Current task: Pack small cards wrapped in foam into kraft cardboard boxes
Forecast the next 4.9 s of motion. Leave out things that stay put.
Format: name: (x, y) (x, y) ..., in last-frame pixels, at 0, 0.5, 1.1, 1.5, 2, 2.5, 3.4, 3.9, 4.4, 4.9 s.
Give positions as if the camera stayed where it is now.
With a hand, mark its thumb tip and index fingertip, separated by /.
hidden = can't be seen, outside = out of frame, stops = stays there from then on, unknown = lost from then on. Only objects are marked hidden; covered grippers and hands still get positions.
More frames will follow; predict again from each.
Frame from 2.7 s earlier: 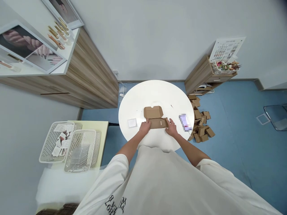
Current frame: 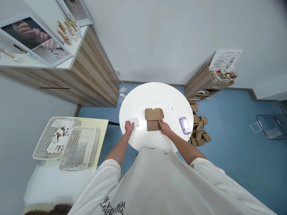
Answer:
foam-wrapped white packet: (134, 122) (154, 124) (155, 124) (154, 125) (154, 125) hidden hidden hidden hidden hidden
left hand: (134, 123)/(131, 122) (153, 126)/(150, 123) (155, 130)/(157, 128) (148, 117)/(144, 114) (144, 111)/(149, 115) (148, 122)/(148, 121) (147, 124)/(146, 118) (147, 122)/(147, 119) stops
right hand: (162, 129)/(158, 120) (162, 129)/(158, 119) (161, 129)/(159, 120) (164, 116)/(166, 113) (170, 112)/(164, 113) (162, 120)/(160, 119) (161, 125)/(162, 119) stops

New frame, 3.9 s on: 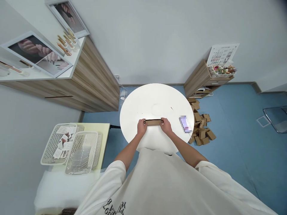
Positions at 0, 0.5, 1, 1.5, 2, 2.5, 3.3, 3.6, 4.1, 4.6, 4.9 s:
kraft cardboard box: (153, 122) (153, 122) (153, 123) (153, 123) (153, 123) (153, 123) (151, 131) (153, 132) (172, 130) (211, 129) (220, 122)
left hand: (146, 123)/(146, 120) (146, 124)/(147, 119) (146, 124)/(147, 120) (146, 123)/(147, 120) (146, 124)/(147, 121) (146, 125)/(144, 120) (146, 137)/(144, 131) (148, 138)/(147, 131) (165, 136)/(165, 128) (205, 134)/(204, 125) (212, 129)/(209, 119)
right hand: (161, 123)/(160, 118) (161, 124)/(160, 118) (161, 124)/(161, 117) (162, 124)/(161, 117) (162, 124)/(160, 118) (160, 123)/(162, 117) (158, 136)/(160, 131) (159, 137)/(159, 134) (178, 135)/(179, 131) (218, 134)/(218, 131) (223, 133)/(220, 129)

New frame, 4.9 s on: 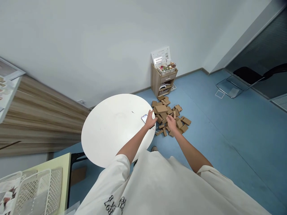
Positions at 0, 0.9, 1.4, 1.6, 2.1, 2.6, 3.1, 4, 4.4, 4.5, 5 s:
small clear plastic case: hidden hidden hidden hidden hidden hidden hidden (12, 207) (47, 172) (64, 163) (113, 143)
left hand: (157, 118)/(154, 110) (134, 132)/(130, 125) (107, 152)/(104, 145) (95, 160)/(93, 153) (68, 179)/(66, 174) (35, 211)/(33, 203) outside/(23, 212) outside/(2, 208) (43, 180)/(45, 172) (59, 170)/(60, 163) (110, 148)/(109, 143)
right hand: (167, 117)/(168, 114) (147, 125)/(147, 121) (120, 142)/(121, 137) (108, 151)/(109, 147) (83, 164)/(84, 160) (48, 187)/(48, 185) (27, 203)/(23, 203) (19, 198)/(24, 197) (51, 168)/(55, 164) (65, 160)/(69, 156) (116, 141)/(116, 138)

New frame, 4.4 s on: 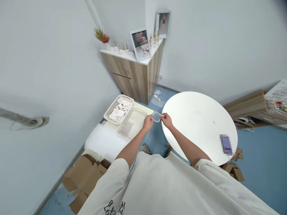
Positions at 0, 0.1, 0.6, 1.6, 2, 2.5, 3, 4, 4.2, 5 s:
small clear plastic case: (156, 116) (165, 119) (189, 135) (192, 135) (192, 137) (193, 137) (193, 136) (192, 135) (192, 133) (192, 132)
left hand: (152, 119)/(154, 115) (161, 121)/(162, 117) (189, 136)/(189, 132) (191, 138)/(191, 134) (193, 141)/(193, 135) (195, 135)/(193, 133) (195, 135)/(193, 133) (192, 143)/(191, 137) (193, 142)/(191, 136) (167, 129)/(165, 125)
right hand: (161, 117)/(161, 115) (170, 120)/(170, 118) (198, 137)/(196, 133) (200, 142)/(198, 138) (199, 143)/(197, 138) (202, 139)/(198, 138) (201, 139)/(197, 137) (199, 142)/(197, 139) (199, 142)/(197, 138) (176, 127)/(173, 126)

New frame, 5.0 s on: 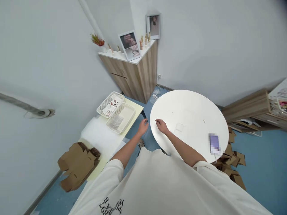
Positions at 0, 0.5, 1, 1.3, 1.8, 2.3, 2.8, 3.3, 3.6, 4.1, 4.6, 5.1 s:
small card of press-on nails: hidden hidden hidden hidden (106, 105) (127, 105) (169, 123) (180, 134) (178, 134) stops
left hand: (149, 123)/(148, 120) (114, 111)/(115, 109) (111, 109)/(111, 107) (114, 108)/(113, 107) (108, 107)/(111, 106) (124, 105)/(124, 103) (166, 123)/(166, 120) (176, 135)/(175, 130) (176, 133)/(175, 129) (178, 128)/(177, 123) (174, 132)/(178, 128) (171, 141)/(177, 137)
right hand: (157, 122)/(155, 121) (127, 114)/(126, 114) (120, 110)/(119, 109) (121, 109)/(120, 109) (120, 111)/(119, 111) (132, 110)/(132, 109) (173, 125)/(174, 125) (183, 138)/(182, 137) (184, 136)/(182, 134) (187, 127)/(185, 127) (186, 131)/(184, 129) (180, 141)/(179, 134)

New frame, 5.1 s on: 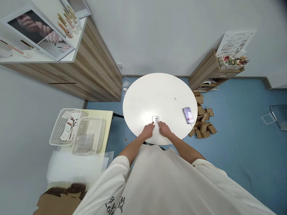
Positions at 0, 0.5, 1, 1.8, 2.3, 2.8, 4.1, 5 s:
small clear plastic case: (156, 120) (143, 117) (137, 115) stops
small card of press-on nails: (156, 120) (143, 117) (137, 115) stops
white foam sheet: hidden hidden hidden (82, 161) (82, 161) (85, 160) (113, 135) (146, 119)
left hand: (152, 133)/(156, 126) (140, 129)/(142, 122) (131, 128)/(135, 120) (109, 167)/(111, 159) (90, 179)/(91, 170) (87, 182)/(89, 173) (109, 147)/(105, 138) (150, 128)/(151, 124)
right hand: (160, 129)/(158, 122) (146, 127)/(144, 119) (140, 125)/(139, 118) (126, 156)/(124, 153) (104, 174)/(102, 170) (100, 171)/(102, 165) (131, 136)/(132, 127) (170, 122)/(168, 117)

